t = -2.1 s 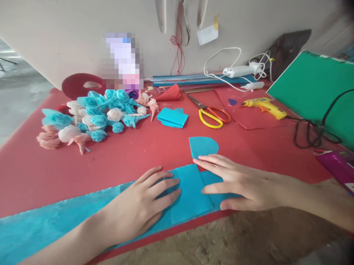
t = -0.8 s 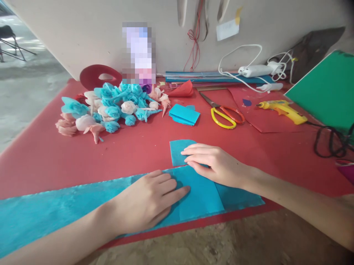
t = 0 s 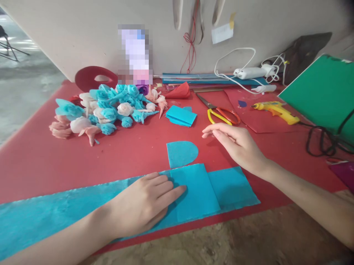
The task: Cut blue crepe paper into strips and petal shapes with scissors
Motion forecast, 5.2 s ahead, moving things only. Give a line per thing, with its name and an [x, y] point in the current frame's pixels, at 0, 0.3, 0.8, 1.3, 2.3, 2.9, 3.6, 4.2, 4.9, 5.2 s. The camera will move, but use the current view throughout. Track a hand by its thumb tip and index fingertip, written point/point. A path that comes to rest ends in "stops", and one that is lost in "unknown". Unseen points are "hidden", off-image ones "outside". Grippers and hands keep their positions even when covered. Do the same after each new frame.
blue petal-shaped paper cutout: [181, 153] [177, 153] [178, 138] stops
left hand: [171, 198]/[185, 191] [171, 199]/[185, 191] [172, 213]/[196, 208] [174, 214]/[191, 206] [175, 212]/[186, 208] [173, 207]/[189, 208] stops
right hand: [214, 130]/[203, 134] [195, 169]/[181, 161] [198, 142]/[183, 142] [213, 199]/[195, 196] [222, 198]/[204, 193] [228, 197]/[209, 188] [242, 191]/[210, 201] [239, 187]/[209, 184] [230, 198]/[205, 193] [232, 198]/[206, 193]

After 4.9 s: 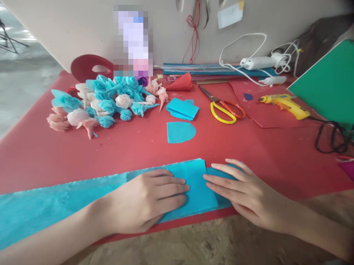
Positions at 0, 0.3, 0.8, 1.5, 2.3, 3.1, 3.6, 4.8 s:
blue crepe paper strip with folded end: [112, 187] [113, 186] [112, 187] [112, 188] [118, 191] [113, 193] [114, 191] [101, 180]
flat blue crepe paper strip: [223, 200] [223, 200] [223, 200] [223, 200] [223, 200] [223, 200] [237, 189] [231, 162]
left hand: [173, 201]/[190, 203] [172, 203]/[189, 203] [172, 202]/[188, 203] [192, 204]/[201, 194] [196, 217]/[218, 194] [203, 198]/[209, 172] [208, 219]/[222, 191] [163, 191]/[178, 170]
right hand: [231, 194]/[206, 188] [233, 193]/[207, 188] [228, 189]/[212, 190] [223, 190]/[206, 185] [227, 177]/[206, 162] [224, 173]/[217, 157] [227, 174]/[231, 170] [214, 149]/[211, 144]

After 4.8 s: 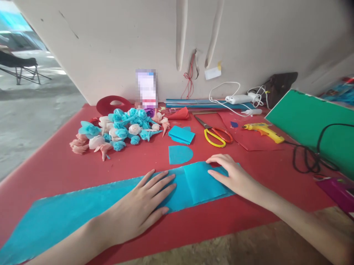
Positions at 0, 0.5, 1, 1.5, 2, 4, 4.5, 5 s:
blue crepe paper strip with folded end: [115, 197] [112, 198] [113, 198] [113, 198] [114, 198] [163, 195] [161, 195] [160, 192]
flat blue crepe paper strip: [223, 180] [135, 200] stops
left hand: [166, 210]/[179, 189] [167, 208]/[179, 189] [166, 207]/[179, 189] [167, 207]/[179, 189] [167, 208]/[179, 187] [175, 130]/[173, 134] [173, 129]/[171, 132] [170, 126]/[169, 128]
right hand: [210, 170]/[207, 165] [216, 160]/[213, 149] [212, 166]/[209, 154] [210, 176]/[205, 159] [208, 174]/[206, 176] unknown

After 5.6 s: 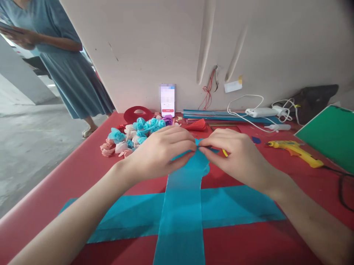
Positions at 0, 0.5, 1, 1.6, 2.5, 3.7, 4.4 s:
blue crepe paper strip with folded end: [183, 206] [186, 204] [186, 208] [190, 207] [181, 211] [188, 203] [190, 192]
left hand: [194, 153]/[195, 154] [177, 143]/[173, 150] [194, 158]/[191, 165] [191, 154]/[191, 145] [185, 154]/[177, 166] [197, 151]/[201, 154] [196, 141]/[196, 143]
right hand: [201, 147]/[198, 152] [204, 147]/[204, 157] [201, 151]/[202, 160] [206, 150]/[202, 157] [210, 164]/[210, 156] [210, 143]/[212, 151] [204, 142]/[199, 139]

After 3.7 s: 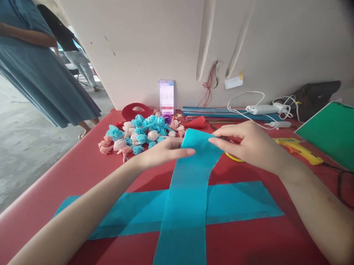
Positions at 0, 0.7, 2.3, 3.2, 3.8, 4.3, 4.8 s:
blue crepe paper strip with folded end: [187, 200] [189, 189] [196, 200] [182, 203] [200, 202] [207, 197] [205, 201]
left hand: [196, 148]/[200, 151] [195, 138]/[195, 140] [174, 143]/[191, 147] [182, 142]/[186, 150] [179, 149]/[195, 153] [168, 128]/[167, 137] [196, 149]/[201, 157]
right hand: [209, 140]/[211, 148] [203, 138]/[199, 135] [208, 135]/[201, 142] [216, 146]/[219, 156] [197, 140]/[195, 140] [205, 131]/[203, 133] [199, 143]/[196, 145]

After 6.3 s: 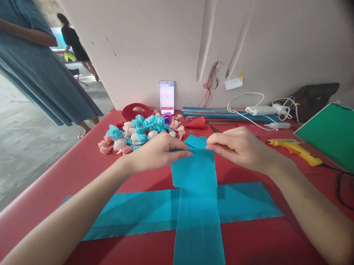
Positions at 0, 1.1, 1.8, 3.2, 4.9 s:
blue crepe paper strip with folded end: [197, 202] [196, 201] [199, 199] [205, 181] [196, 196]
left hand: [194, 155]/[180, 165] [193, 152]/[196, 143] [162, 104]/[179, 125] [198, 143]/[200, 141] unknown
right hand: [207, 149]/[210, 154] [201, 148]/[202, 154] [212, 140]/[210, 144] [209, 140]/[207, 138] [210, 146]/[202, 155]

